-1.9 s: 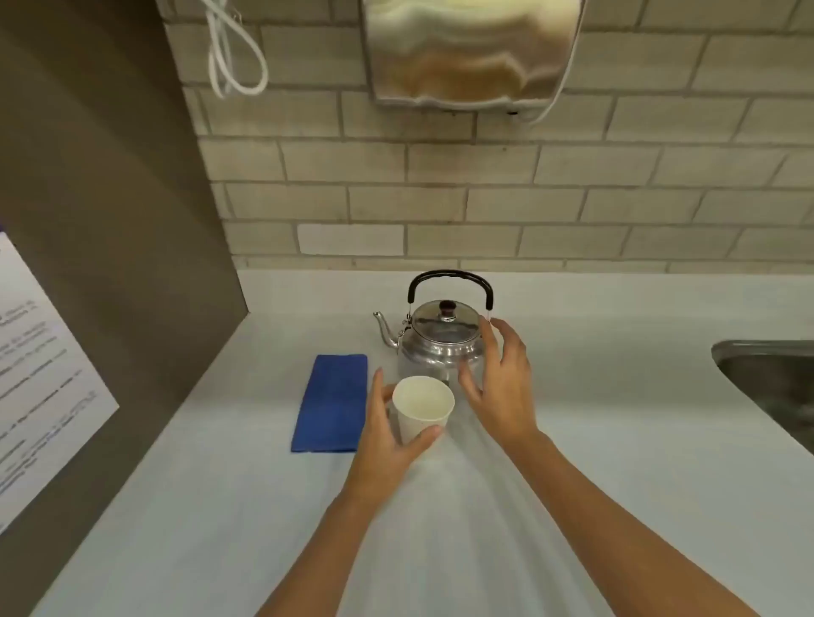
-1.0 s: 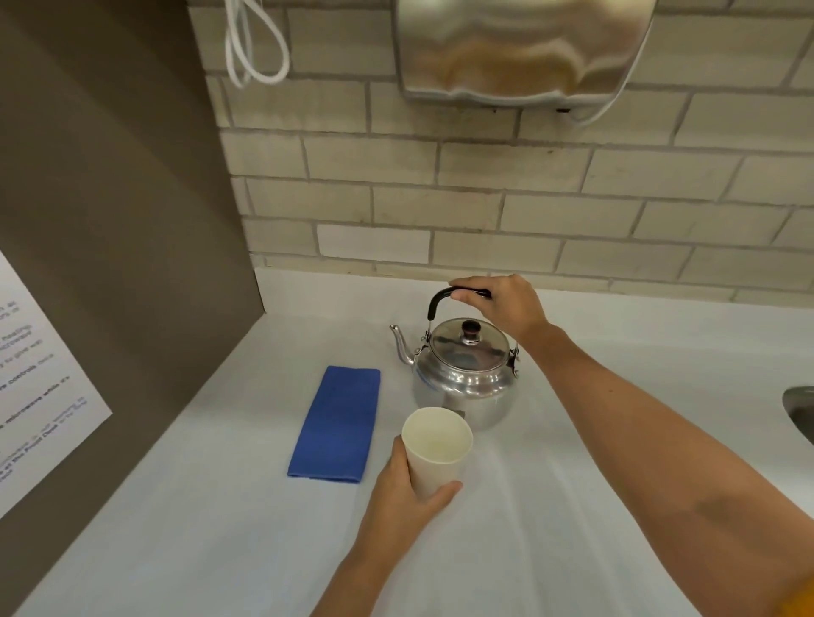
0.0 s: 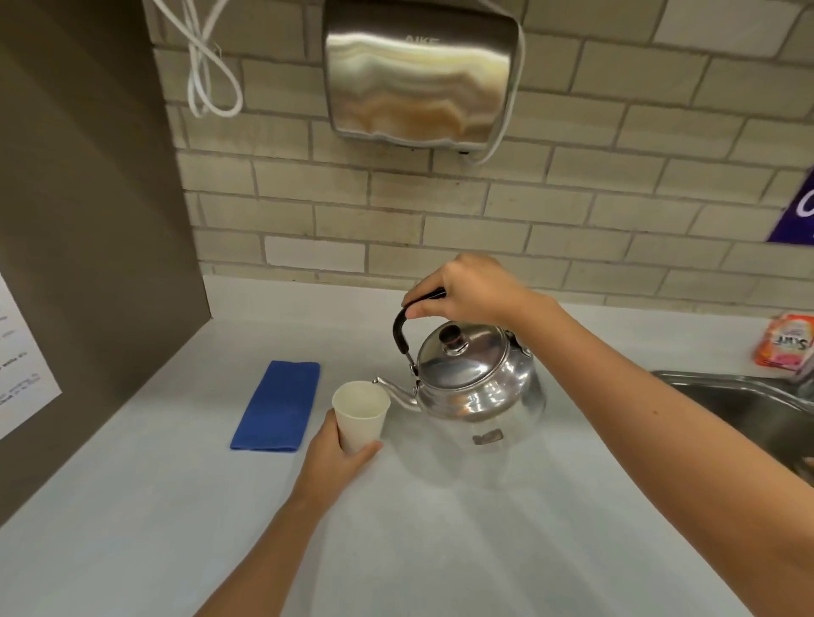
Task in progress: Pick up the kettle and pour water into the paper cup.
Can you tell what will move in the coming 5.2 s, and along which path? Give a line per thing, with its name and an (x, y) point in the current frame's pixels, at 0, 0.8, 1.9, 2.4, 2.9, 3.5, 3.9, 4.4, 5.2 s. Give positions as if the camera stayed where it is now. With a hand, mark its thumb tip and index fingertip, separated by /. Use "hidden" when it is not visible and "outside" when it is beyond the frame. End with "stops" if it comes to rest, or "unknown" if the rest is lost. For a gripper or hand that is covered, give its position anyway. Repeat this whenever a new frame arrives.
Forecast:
silver kettle with black handle: (476, 385) (482, 378) (490, 367) (488, 368) (487, 366) (487, 369) (484, 368) (483, 368) (458, 350)
right hand: (406, 311)/(403, 301) (388, 322)/(385, 314) (390, 312)/(389, 304) (388, 312)/(387, 304) (388, 311)/(387, 304) (384, 317)/(382, 308) (380, 318)/(378, 308) (381, 318)/(379, 310) (418, 267)/(415, 259)

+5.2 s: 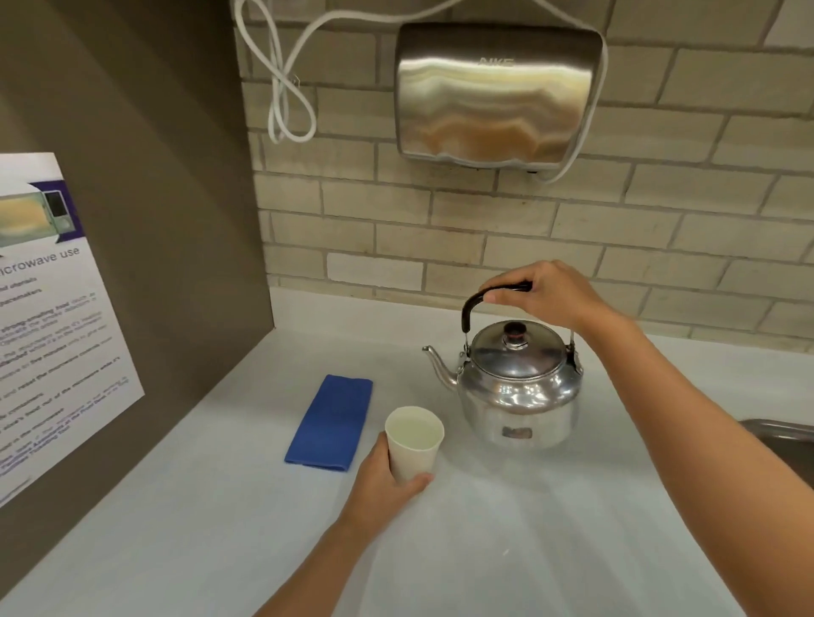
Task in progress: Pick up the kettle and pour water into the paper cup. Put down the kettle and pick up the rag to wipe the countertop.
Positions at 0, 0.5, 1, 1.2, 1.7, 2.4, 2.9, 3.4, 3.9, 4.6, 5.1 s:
silver kettle with black handle: (519, 383) (444, 379) stops
folded blue rag: (332, 422) (332, 422) (332, 422) (339, 423) (321, 512) (407, 612) (530, 592) (525, 475) (525, 520) (376, 576) (287, 454)
left hand: (435, 475)/(407, 427) (434, 475)/(404, 427) (393, 481)/(392, 429) (331, 411)/(335, 385) (330, 480)/(336, 445) (415, 576)/(393, 521) (560, 559)/(529, 506) (545, 454)/(525, 423) (544, 491)/(523, 453) (394, 543)/(362, 502) (302, 431)/(286, 406)
right hand: (481, 293)/(477, 284) (433, 307)/(434, 305) (459, 323)/(461, 301) (482, 454)/(478, 431) (479, 472)/(480, 450) (527, 516)/(525, 483) (557, 486)/(548, 462) (569, 457)/(559, 435) (550, 453)/(538, 434) (492, 487)/(482, 462) (485, 451)/(484, 432)

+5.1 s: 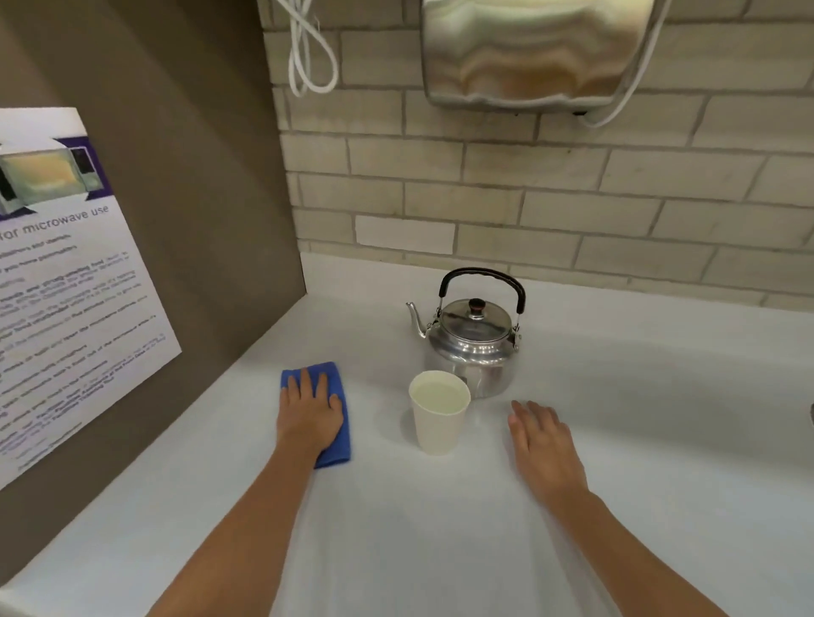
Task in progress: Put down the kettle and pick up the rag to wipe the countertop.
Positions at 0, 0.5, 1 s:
folded blue rag: (317, 413) (306, 380) (369, 407)
left hand: (331, 392)/(315, 367) (322, 363)/(317, 339) (388, 389)/(389, 362)
right hand: (515, 420)/(516, 400) (511, 403)/(517, 388) (506, 399)/(509, 386)

